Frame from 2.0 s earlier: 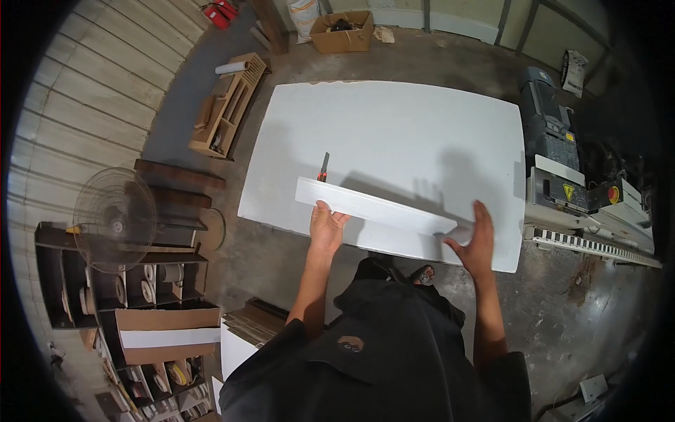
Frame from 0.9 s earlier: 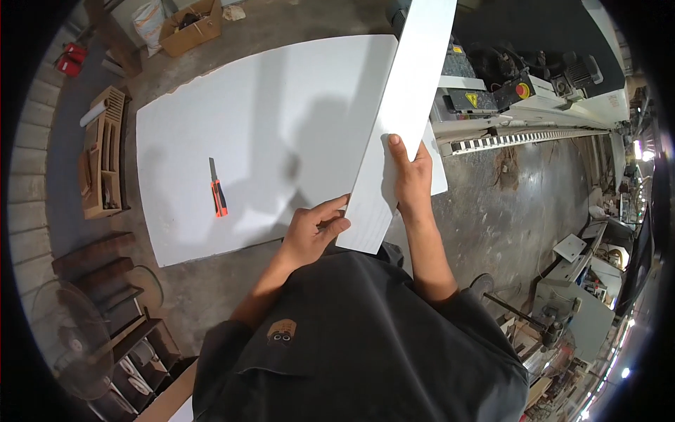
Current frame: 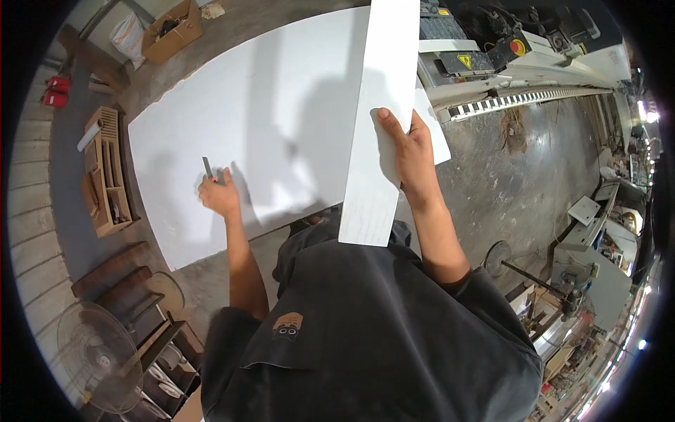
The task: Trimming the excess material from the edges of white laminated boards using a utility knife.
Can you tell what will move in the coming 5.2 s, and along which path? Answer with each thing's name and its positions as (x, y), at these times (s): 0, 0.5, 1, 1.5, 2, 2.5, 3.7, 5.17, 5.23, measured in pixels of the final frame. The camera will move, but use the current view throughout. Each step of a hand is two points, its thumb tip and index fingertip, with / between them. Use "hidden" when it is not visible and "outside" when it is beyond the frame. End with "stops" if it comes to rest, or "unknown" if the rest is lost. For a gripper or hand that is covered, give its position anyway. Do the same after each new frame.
long white laminated board: (380, 116) (385, 124) (366, 125) (372, 81) (345, 140) (333, 147) (376, 153) (391, 155) (391, 155)
orange and black utility knife: (212, 184) (248, 191) (324, 162) (268, 196) (207, 210) (208, 211) hidden hidden hidden
left hand: (230, 168)/(213, 171) (239, 174)/(234, 174) (323, 154)/(342, 139) (292, 198)/(306, 186) (217, 201)/(216, 183) (299, 172)/(282, 147) (272, 170)/(253, 163) stops
right hand: (383, 110)/(377, 110) (380, 115)/(375, 114) (364, 125)/(362, 123) (369, 131)/(376, 115) (369, 166)/(375, 157) (386, 155)/(382, 139) (417, 141)/(434, 130) (426, 142)/(431, 132) (426, 143)/(431, 132)

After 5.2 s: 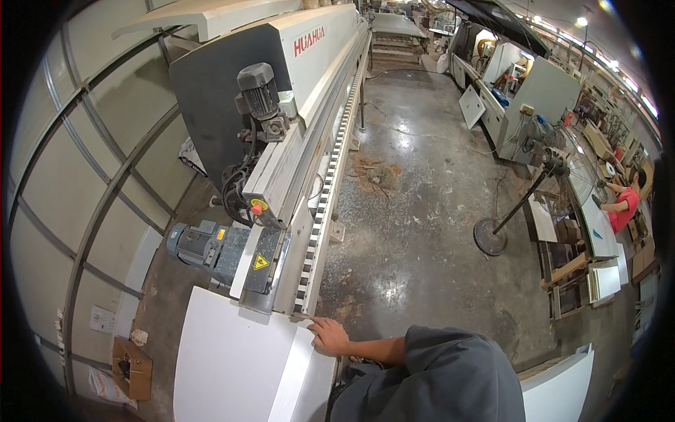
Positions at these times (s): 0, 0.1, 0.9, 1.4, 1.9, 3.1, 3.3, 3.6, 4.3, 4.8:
long white laminated board: (304, 385) (304, 385) (304, 385) (304, 385) (304, 385) (304, 385) (304, 385) (304, 385) (301, 400) (305, 393)
left hand: outside outside outside outside outside (276, 406)/(255, 401) (279, 407)/(258, 402) (287, 414)/(264, 411) (303, 360)/(283, 349) (304, 397)/(282, 384)
right hand: (317, 337)/(312, 326) (317, 337)/(311, 326) (319, 336)/(314, 325) (318, 339)/(311, 326) (319, 338)/(313, 325) (316, 342)/(310, 328) (317, 340)/(313, 325) (307, 413)/(302, 407) (318, 414)/(304, 408) (318, 413)/(303, 401)

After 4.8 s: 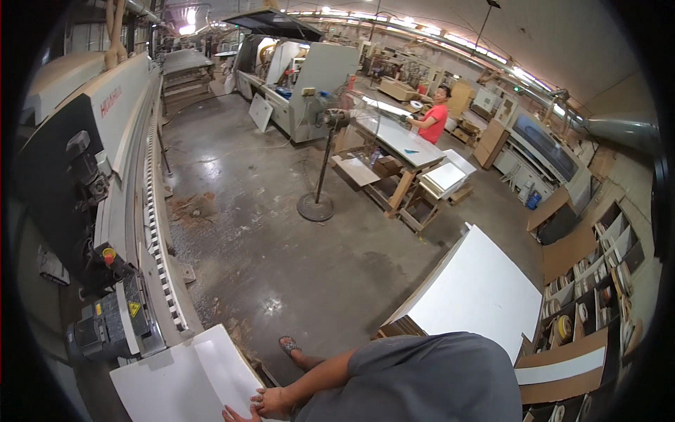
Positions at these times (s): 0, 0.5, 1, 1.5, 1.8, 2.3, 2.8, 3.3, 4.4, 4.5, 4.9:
left hand: (252, 406)/(227, 409) (264, 417)/outside (267, 414)/(243, 419) (269, 413)/(245, 415) (271, 414)/(247, 418) (268, 416)/(245, 419) (270, 417)/(245, 420) (266, 418)/(243, 418) (247, 417)/(226, 420) (255, 416)/(233, 421) (266, 411)/(241, 415)
right hand: (282, 416)/(261, 415) (283, 416)/(261, 411) (267, 408)/(256, 401) (269, 407)/(252, 395) stops

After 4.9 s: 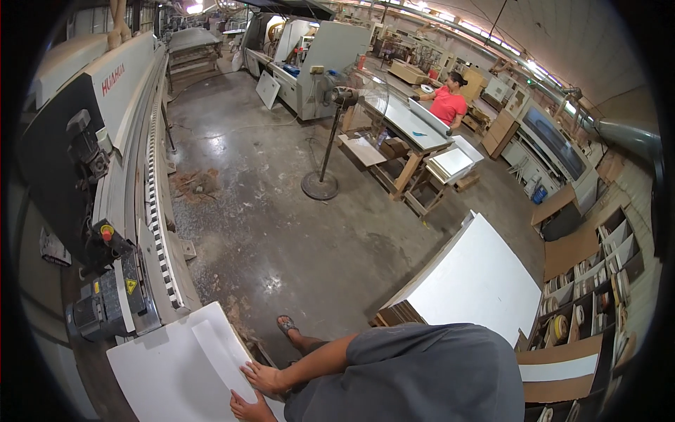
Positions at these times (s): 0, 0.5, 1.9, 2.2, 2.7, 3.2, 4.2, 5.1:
left hand: (258, 390)/(233, 393) (256, 393)/(234, 394) (254, 394)/(233, 396) (258, 390)/(237, 394) (259, 394)/(239, 394) (259, 396)/(239, 395) (240, 389)/(215, 397) (234, 388)/(221, 389)

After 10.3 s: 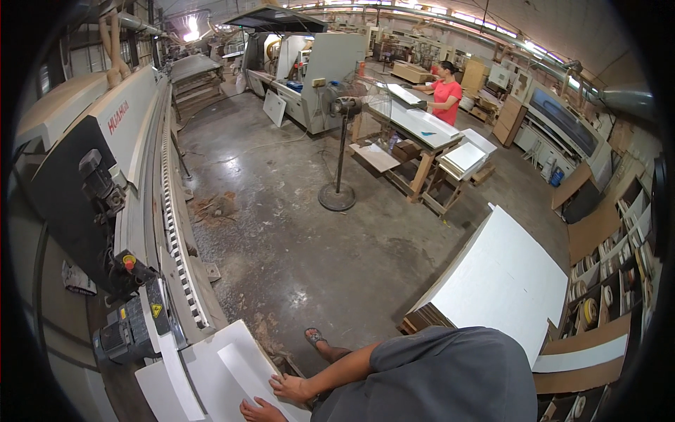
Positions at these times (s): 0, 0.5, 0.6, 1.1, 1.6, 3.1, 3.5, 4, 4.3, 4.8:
shorter white laminated board: (180, 377) (180, 377) (180, 377) (180, 377) (180, 377) (127, 369) (146, 358) (253, 349) (253, 348) (243, 372)
left hand: (257, 399)/(246, 402) (257, 399)/(246, 402) (257, 399)/(246, 402) (256, 399)/(245, 402) (256, 399)/(246, 402) (193, 386)/(168, 389) (222, 390)/(203, 394) (302, 413)/(274, 412) (302, 410)/(268, 404) (304, 406)/(270, 403)
right hand: (290, 395)/(277, 389) (292, 396)/(277, 389) (292, 396)/(276, 388) (295, 398)/(276, 389) (294, 397)/(277, 390) (298, 394)/(279, 387) (295, 395)/(280, 388) (273, 281)/(271, 284) (280, 295)/(275, 298) (282, 343)/(270, 341)

